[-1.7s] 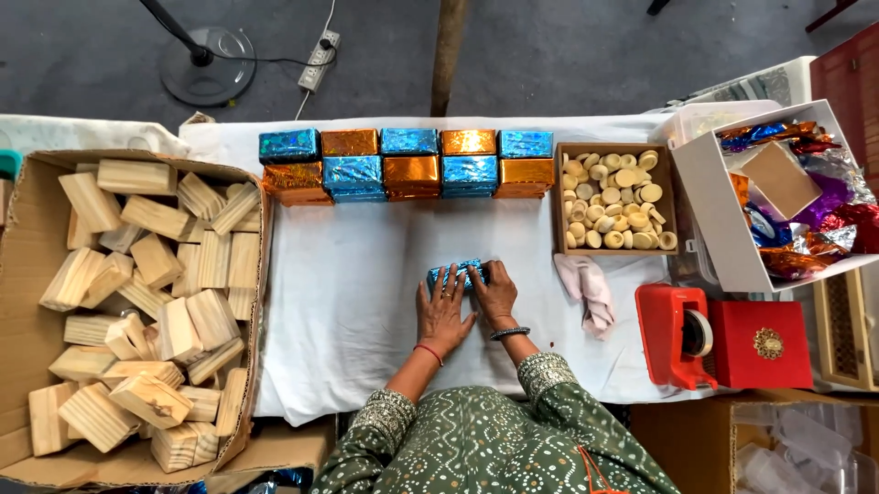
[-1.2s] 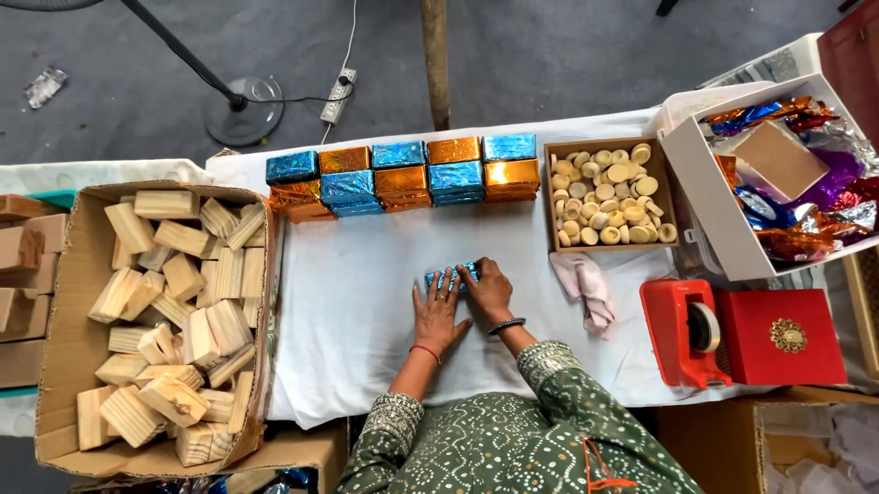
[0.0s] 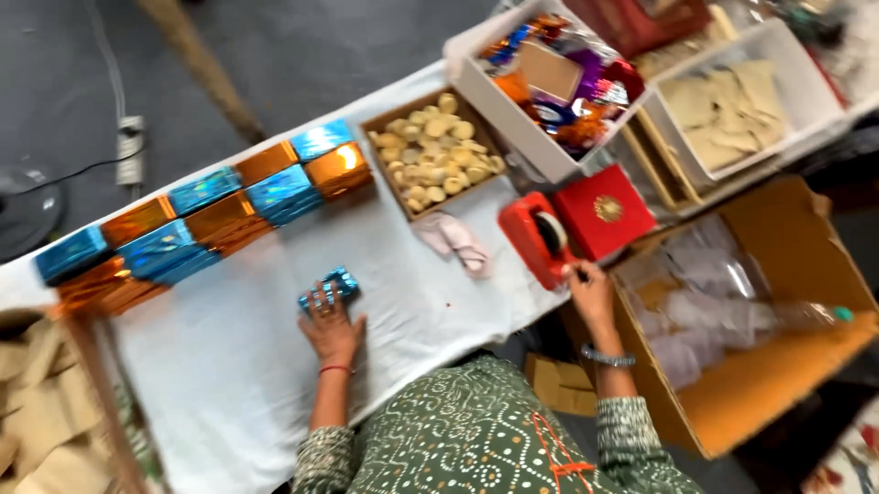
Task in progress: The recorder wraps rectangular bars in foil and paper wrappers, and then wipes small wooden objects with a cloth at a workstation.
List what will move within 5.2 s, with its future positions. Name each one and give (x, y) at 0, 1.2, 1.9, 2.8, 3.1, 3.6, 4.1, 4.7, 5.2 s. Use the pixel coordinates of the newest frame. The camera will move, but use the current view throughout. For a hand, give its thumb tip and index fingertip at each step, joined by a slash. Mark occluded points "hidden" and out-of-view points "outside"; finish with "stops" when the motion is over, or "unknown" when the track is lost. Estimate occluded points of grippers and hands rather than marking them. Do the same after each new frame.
right hand: (565, 268)/(568, 270) (583, 259)/(586, 259) (586, 286)/(588, 288) (404, 290)/(411, 292) (346, 277)/(354, 275) (352, 277)/(358, 271) (371, 264)/(385, 268) (359, 272)/(369, 264) (374, 286)/(365, 274)

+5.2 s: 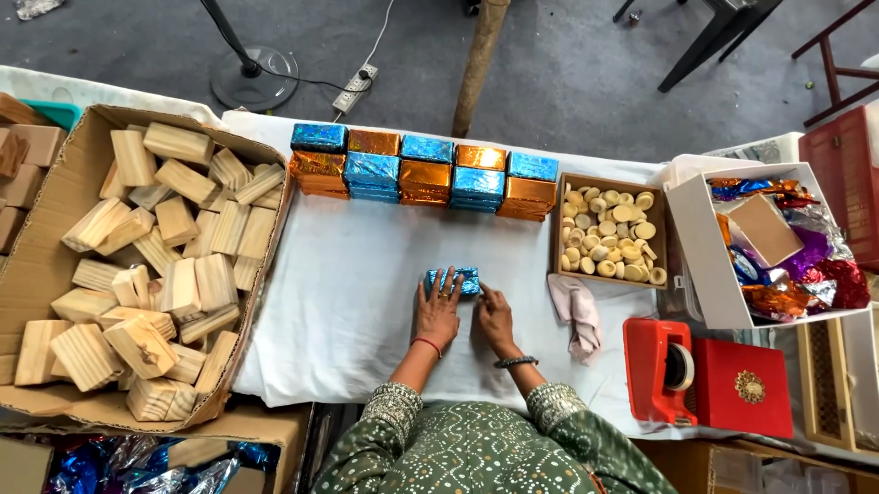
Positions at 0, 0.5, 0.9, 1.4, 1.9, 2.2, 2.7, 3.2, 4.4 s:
blue foil-wrapped bar: (452, 281) (456, 281) (463, 268) (466, 279) (468, 279) (460, 283) (442, 258) (347, 150) (330, 150)
left hand: (459, 319)/(460, 273) (448, 284)/(438, 264) (424, 270)/(435, 271) (440, 273)/(432, 259) (462, 286)/(444, 255) (435, 286)/(416, 264) (370, 323)/(383, 325) (373, 334)/(387, 341) (376, 338)/(389, 343)
right hand: (480, 297)/(480, 283) (478, 278)/(486, 271) (495, 298)/(491, 279) (478, 292)/(491, 254) (478, 294)/(481, 263) (473, 304)/(478, 264) (453, 279)/(459, 250) (356, 167)/(363, 136) (337, 164)/(337, 131)

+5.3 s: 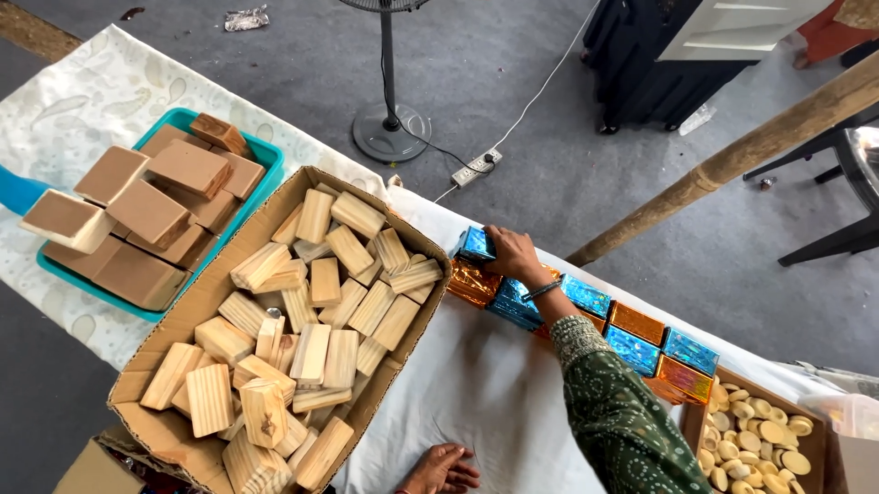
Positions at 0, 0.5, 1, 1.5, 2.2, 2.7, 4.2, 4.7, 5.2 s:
left hand: (462, 445)/(471, 454) (462, 444)/(472, 453) (462, 443)/(472, 453) (462, 441)/(473, 450) (463, 440)/(474, 450) (463, 432)/(473, 442) (458, 442)/(460, 445) (393, 378)/(394, 368) (306, 328)/(301, 320)
right hand: (484, 270)/(485, 230) (472, 264)/(480, 222) (481, 272)/(488, 216) (485, 272)/(486, 235) (485, 270)/(495, 221) (548, 383)/(554, 373) (599, 469)/(599, 450) (590, 469)/(600, 453) (585, 468)/(597, 453)

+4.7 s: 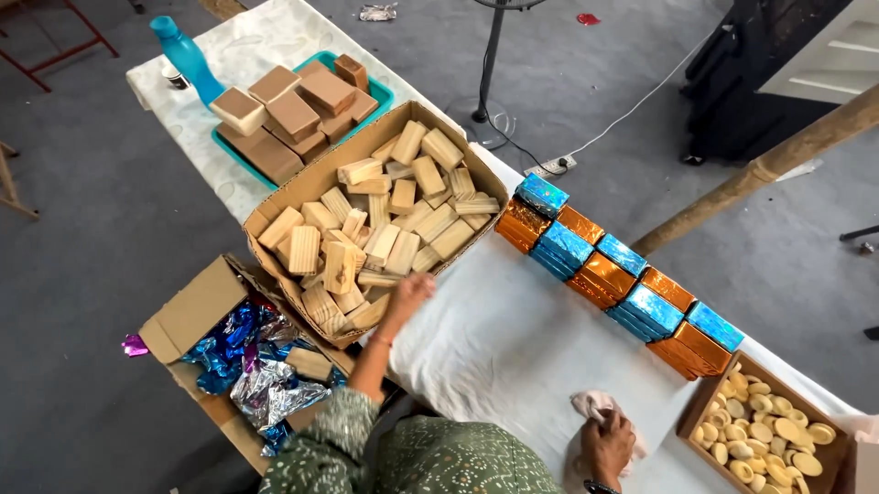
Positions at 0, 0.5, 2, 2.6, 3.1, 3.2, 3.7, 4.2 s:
pale pink cloth: (599, 410) (597, 408) (592, 401) (556, 333) (579, 355) (582, 349) (544, 417) (559, 343)
small wooden box with swivel lid: (304, 250) (304, 250) (402, 272) (535, 362) (536, 336) (543, 346) (542, 329) (528, 350)
left hand: (432, 283)/(434, 278) (371, 228)/(369, 221) (385, 277)/(396, 273) (537, 352)/(546, 361) (518, 324)/(533, 332) (526, 334)/(539, 344) (523, 315)/(539, 324) (531, 319)/(541, 341)
right hand: (592, 418)/(605, 409) (587, 418)/(602, 409) (589, 412)/(595, 401) (560, 347)/(567, 330) (583, 373)/(591, 361) (587, 357)/(596, 349) (554, 393)/(543, 395) (552, 370)/(556, 345)

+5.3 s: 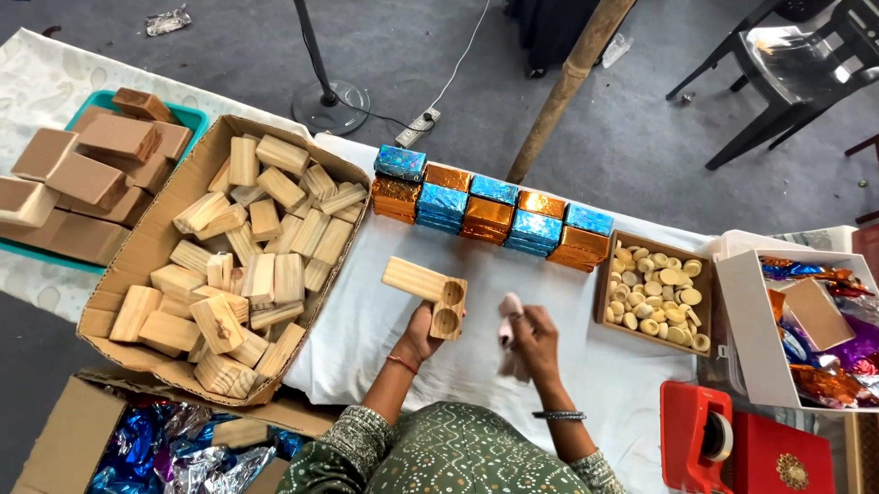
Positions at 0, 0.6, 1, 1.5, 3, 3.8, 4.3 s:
pale pink cloth: (510, 333) (483, 363) (480, 357) (487, 354) (488, 327) (474, 288) (501, 343)
small wooden box with swivel lid: (446, 307) (465, 312) (465, 316) (466, 318) (462, 339) (469, 367) (456, 333)
left hand: (437, 292)/(458, 295) (462, 310)/(474, 326) (464, 308)/(476, 313) (466, 307)/(478, 310) (465, 322)/(473, 332) (478, 344)/(485, 351) (455, 318)/(470, 322)
right hand: (509, 316)/(504, 318) (475, 324)/(482, 315) (479, 322)/(477, 313) (480, 332)/(481, 320) (480, 353)/(467, 338) (461, 310)/(456, 293) (496, 337)/(496, 325)

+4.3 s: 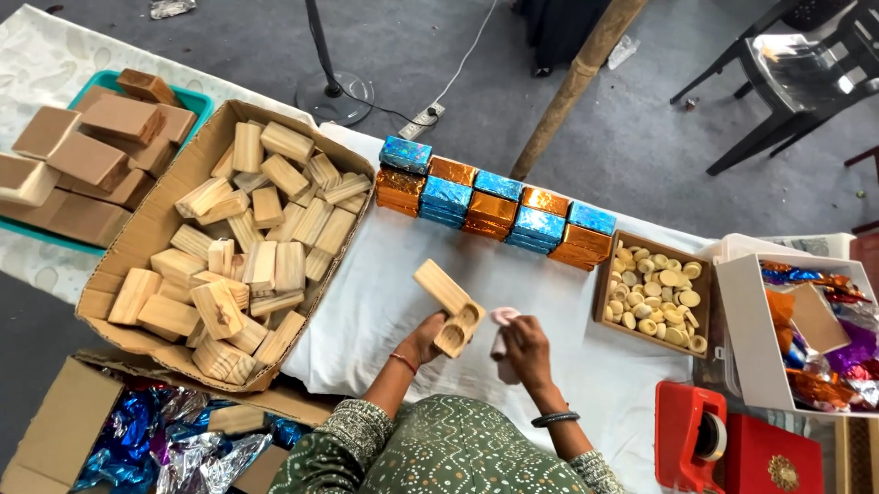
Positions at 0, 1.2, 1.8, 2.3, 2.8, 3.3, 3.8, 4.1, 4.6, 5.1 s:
pale pink cloth: (503, 339) (500, 342) (480, 368) (488, 326) (489, 325) (502, 333) (502, 320) (503, 321) (512, 322) (485, 351)
small wooden box with swivel lid: (457, 327) (464, 308) (473, 303) (461, 307) (473, 303) (483, 318) (478, 309) (486, 302) (475, 317) (469, 318)
left hand: (457, 312)/(472, 317) (457, 291)/(474, 298) (473, 301)/(478, 279) (451, 297)/(471, 299) (471, 302)/(476, 300) (470, 307)/(479, 312) (471, 301)/(477, 298) (483, 307)/(488, 300) (463, 288)/(464, 285) (452, 286)/(458, 307)
right hand: (498, 333)/(499, 321) (502, 326)/(495, 318) (471, 329)/(469, 325) (501, 316)/(498, 308) (495, 308)/(496, 297) (516, 292)/(495, 292) (508, 309)/(505, 299) (493, 316)/(513, 298) (500, 314)/(504, 311) (490, 359)/(481, 350)

